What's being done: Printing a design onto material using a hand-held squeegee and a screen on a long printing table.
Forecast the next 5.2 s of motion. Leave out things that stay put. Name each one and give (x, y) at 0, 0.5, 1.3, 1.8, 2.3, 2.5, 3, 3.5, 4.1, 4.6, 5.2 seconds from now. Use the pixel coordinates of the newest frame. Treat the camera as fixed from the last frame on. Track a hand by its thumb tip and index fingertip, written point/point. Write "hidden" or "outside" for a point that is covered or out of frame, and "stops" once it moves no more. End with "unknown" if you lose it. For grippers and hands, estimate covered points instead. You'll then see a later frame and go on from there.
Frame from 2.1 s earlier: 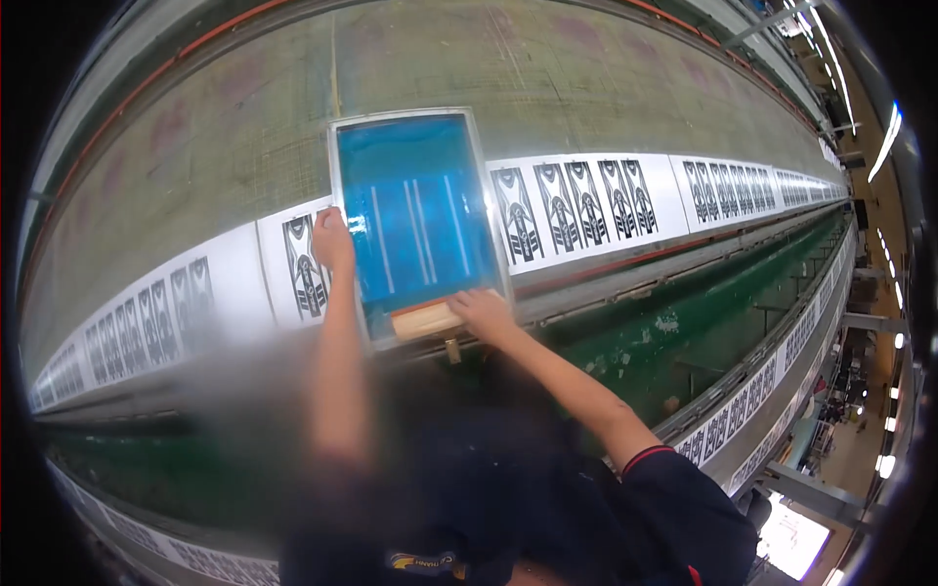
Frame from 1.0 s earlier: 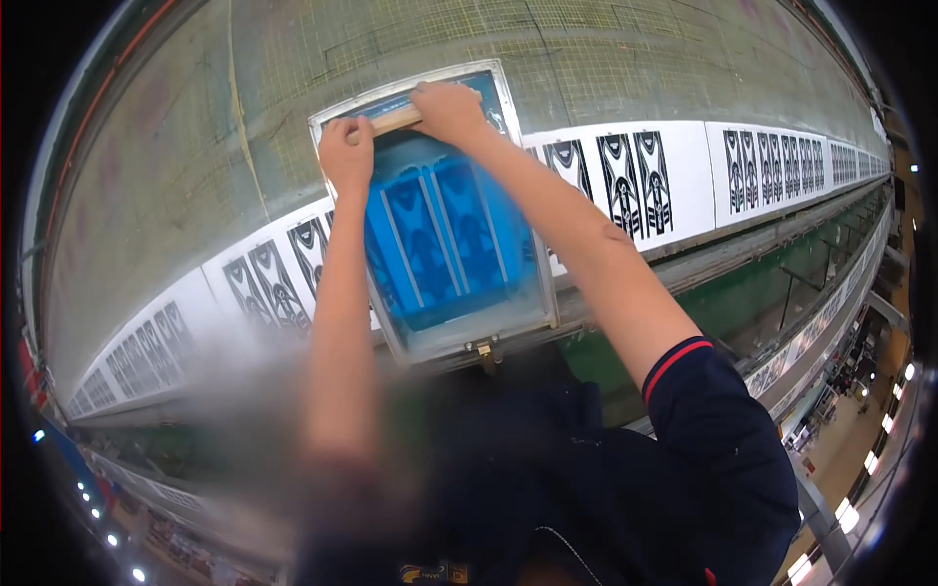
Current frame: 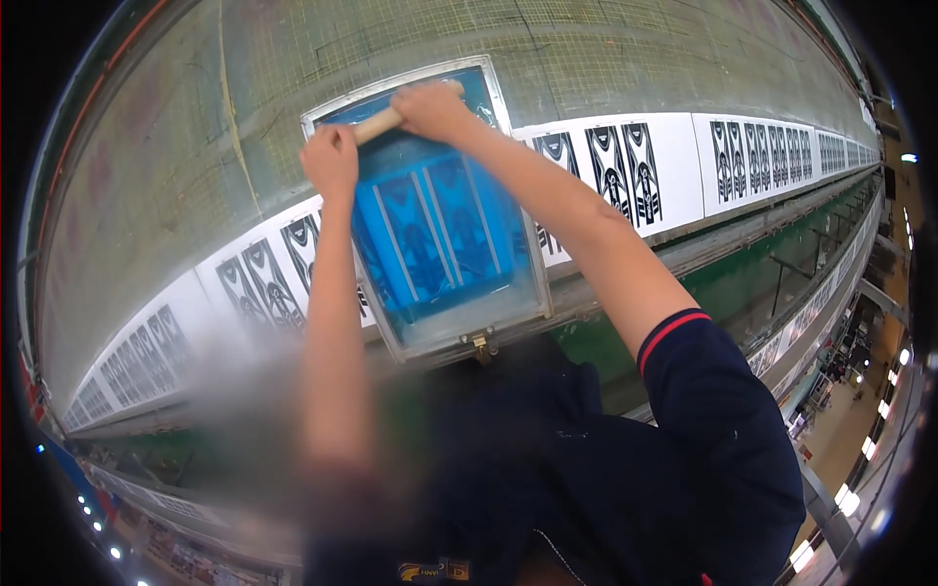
metal-framed blue printing screen: (429, 212) (429, 212) (499, 192) (528, 177) (530, 181) (530, 181) (530, 181) (530, 181) (530, 181) (552, 179) (600, 163)
wooden squeegee with orange blade: (381, 122) (445, 287) (520, 309) (514, 140) (484, 93) (505, 139) (542, 287) (493, 92) (553, 284) (581, 287) (583, 106)
left hand: (347, 134)/(348, 138) (411, 297)/(416, 293) (386, 193)/(387, 190) (425, 202)/(426, 194) (448, 90)/(442, 94) (468, 135)/(467, 142) (521, 284)/(516, 291) (458, 96)/(457, 101) (515, 295)/(521, 292) (457, 161)/(446, 166) (530, 164)/(524, 167)
right hand: (398, 135)/(400, 117) (466, 282)/(463, 271) (541, 311)/(531, 296) (530, 152)/(521, 138) (493, 110)/(495, 83) (514, 156)/(515, 129) (558, 291)/(557, 274) (501, 103)/(510, 80) (566, 291)/(567, 272) (599, 291)/(592, 275) (597, 113)/(592, 101)

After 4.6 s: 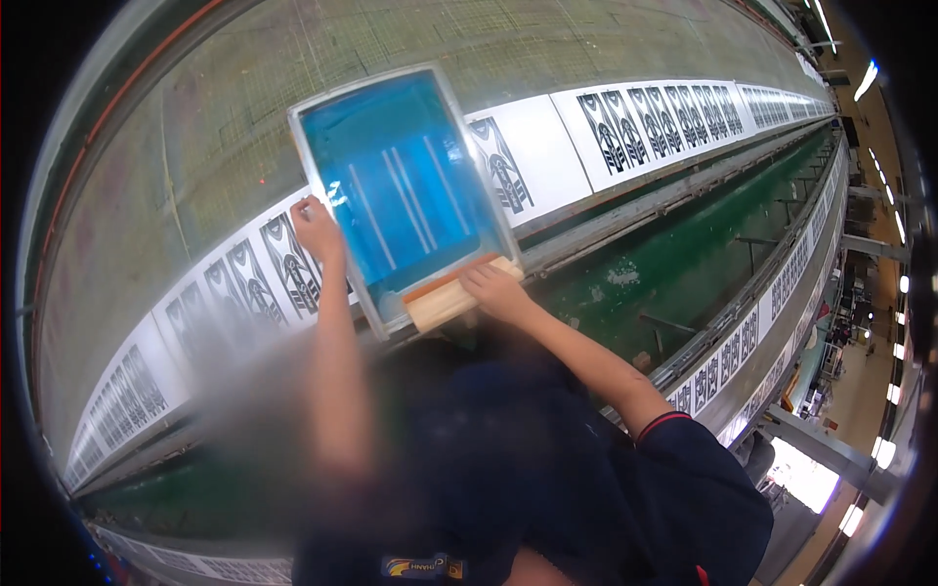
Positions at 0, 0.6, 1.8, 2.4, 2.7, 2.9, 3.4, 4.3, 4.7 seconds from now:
metal-framed blue printing screen: (402, 195) (457, 169) (462, 165) (462, 165) (462, 165) (462, 165) (462, 165) (457, 162) (452, 159)
wooden squeegee with orange blade: (456, 294) (432, 120) (459, 195) (477, 187) (502, 254) (494, 255) (479, 252) (497, 252) (486, 249)
left hand: (314, 197)/(312, 204) (379, 185)/(378, 190) (430, 197)/(426, 203) (444, 196)/(447, 193) (474, 266)/(476, 261) (467, 263)/(467, 260) (420, 328)/(411, 326) (381, 199)/(367, 194) (333, 172)/(332, 169)
right hand: (479, 296)/(465, 281) (447, 123)/(441, 114) (473, 194)/(472, 187) (490, 194)/(485, 175) (518, 258)/(514, 242) (512, 263)/(508, 246) (513, 238)/(509, 230) (527, 252)/(516, 241) (511, 250)/(504, 236)

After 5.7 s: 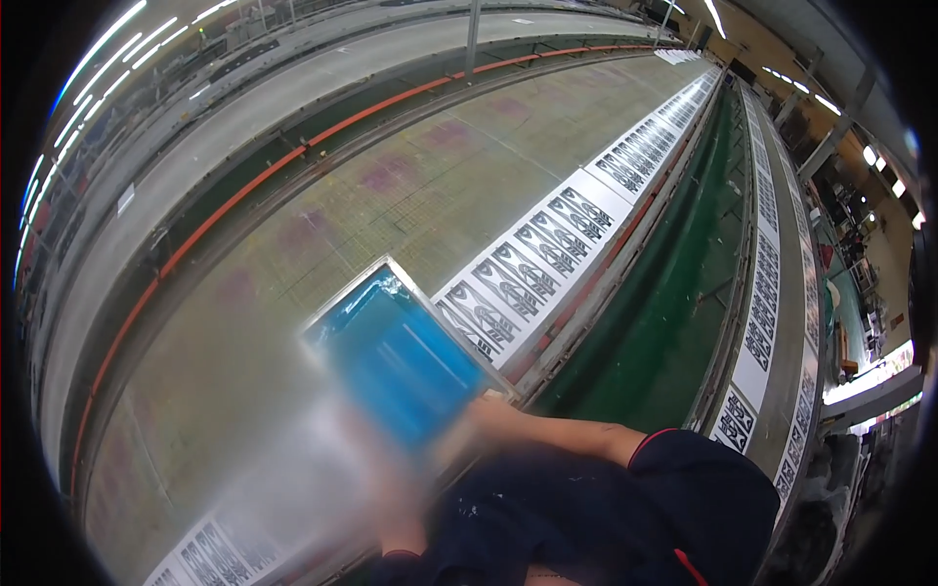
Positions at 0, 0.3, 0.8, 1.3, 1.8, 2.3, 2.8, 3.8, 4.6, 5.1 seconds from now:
metal-framed blue printing screen: (402, 363) (411, 361) (415, 367) (420, 364) (408, 367) (408, 367) (408, 367) (408, 367) (414, 370) (459, 320)
wooden squeegee with orange blade: (463, 431) (468, 429) (468, 423) (472, 430) (377, 340) (373, 331) (455, 417) (430, 391) (467, 431) (503, 358)
left hand: (342, 406)/(344, 405) (359, 398)/(352, 393) (370, 424)/(357, 417) (359, 391)/(364, 384) (350, 403)/(342, 399) (344, 346)/(348, 347) (426, 442)/(426, 438) (405, 413)/(401, 410) (346, 395)/(340, 399) (410, 357)/(410, 357)
right hand: (481, 427)/(475, 422) (493, 420)/(477, 412) (491, 413)/(472, 407) (494, 425)/(473, 414) (391, 331)/(377, 328) (403, 319)/(399, 306) (490, 397)/(479, 388) (461, 370)/(452, 364) (493, 417)/(476, 410) (521, 340)/(505, 332)

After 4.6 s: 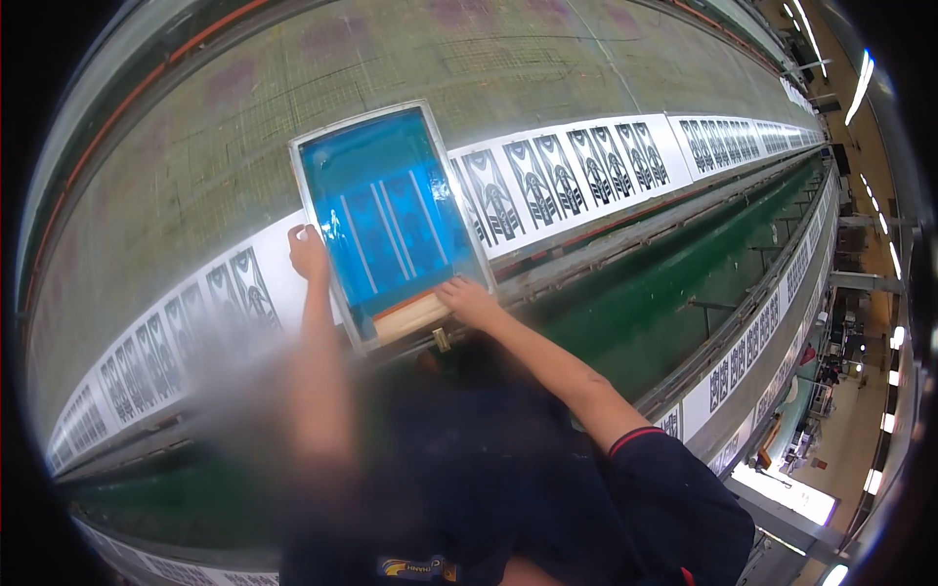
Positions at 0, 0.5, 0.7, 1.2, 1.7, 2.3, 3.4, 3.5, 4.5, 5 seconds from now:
metal-framed blue printing screen: (391, 223) (466, 190) (468, 193) (473, 195) (473, 195) (473, 195) (473, 195) (471, 193) (537, 175) (536, 176)
wooden squeegee with orange blade: (419, 312) (492, 251) (452, 168) (440, 138) (484, 253) (451, 179) (489, 278) (486, 278) (507, 128) (510, 118)
left hand: (307, 225)/(300, 226) (394, 206)/(394, 206) (393, 210)/(393, 211) (403, 143)/(411, 141) (447, 268)/(453, 260) (425, 184)/(420, 188) (408, 248)/(395, 248) (370, 203)/(366, 204) (470, 181)/(467, 185) (498, 106)/(488, 112)
right hand: (453, 308)/(438, 294) (520, 242)/(508, 226) (482, 168)/(477, 162) (466, 139)/(469, 125) (516, 256)/(512, 236) (476, 181)/(476, 167) (516, 277)/(509, 264) (511, 273)/(501, 263) (532, 129)/(525, 122) (524, 121)/(523, 110)

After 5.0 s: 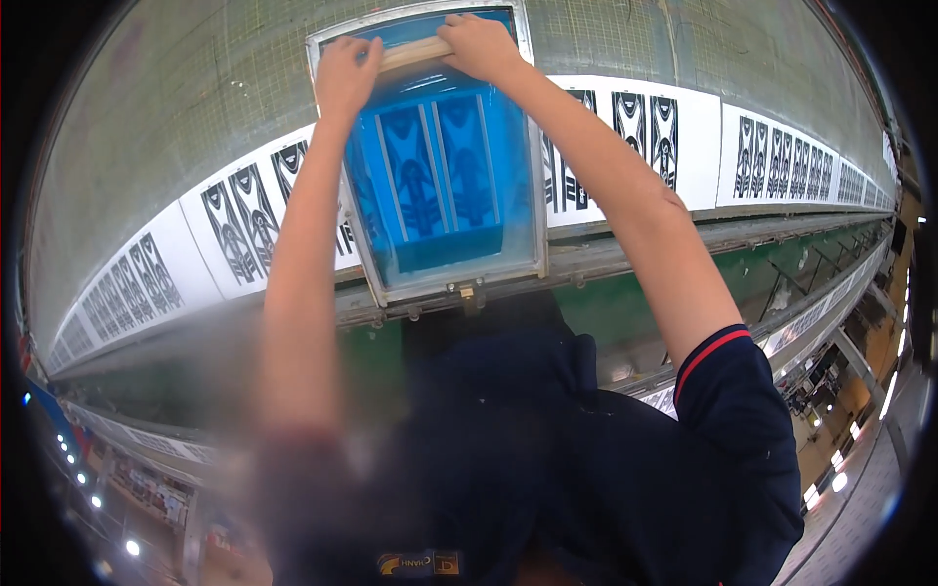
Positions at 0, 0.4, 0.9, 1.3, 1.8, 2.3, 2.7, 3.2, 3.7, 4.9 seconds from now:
metal-framed blue printing screen: (434, 149) (434, 149) (434, 149) (434, 149) (433, 158) (546, 136) (550, 139) (550, 139) (550, 139) (628, 141)
wooden squeegee with orange blade: (410, 56) (446, 205) (411, 88) (443, 205) (447, 262) (541, 181) (527, 39) (555, 220) (526, 54) (617, 243)
left hand: (379, 43)/(371, 49) (416, 211)/(414, 206) (370, 87)/(365, 93) (407, 211)/(407, 204) (308, 148)/(315, 140) (444, 132)/(445, 127) (474, 28)/(464, 35) (525, 224)/(528, 218) (498, 47)/(490, 53) (542, 111)/(531, 111)
right hand: (441, 56)/(444, 37) (481, 207)/(477, 187) (443, 93)/(446, 72) (478, 206)/(477, 188) (486, 265)/(480, 249) (577, 183)/(571, 164) (554, 49)/(556, 33) (582, 220)/(581, 206) (555, 64)/(556, 54) (641, 246)/(637, 228)

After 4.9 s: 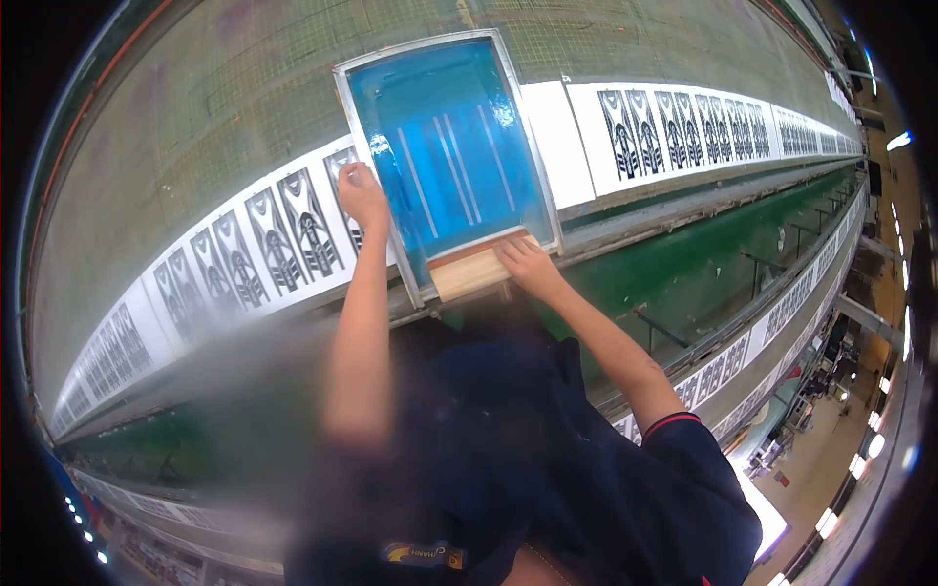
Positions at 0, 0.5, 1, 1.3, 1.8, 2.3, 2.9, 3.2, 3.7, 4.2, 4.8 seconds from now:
metal-framed blue printing screen: (446, 161) (466, 149) (472, 154) (475, 151) (475, 151) (475, 151) (475, 151) (470, 156) (615, 123) (633, 125) (637, 124)
wooden squeegee with orange blade: (479, 267) (439, 97) (437, 78) (437, 71) (496, 244) (444, 85) (496, 254) (493, 250) (628, 222) (606, 75) (602, 58)
left hand: (359, 162)/(357, 165) (368, 163)/(371, 164) (376, 161)/(374, 168) (414, 66)/(408, 73) (466, 252)/(465, 250) (411, 82)/(408, 92) (449, 238)/(447, 240) (367, 150)/(354, 156) (550, 121)/(542, 122) (568, 127)/(561, 126) (593, 49)/(581, 50)
right hand: (510, 264)/(498, 246) (470, 96)/(463, 84) (463, 77)/(460, 66) (454, 78)/(458, 65) (521, 243)/(516, 222) (465, 94)/(464, 77) (525, 257)/(522, 241) (525, 248)/(509, 232) (648, 225)/(639, 209) (624, 80)/(619, 68) (606, 65)/(612, 52)

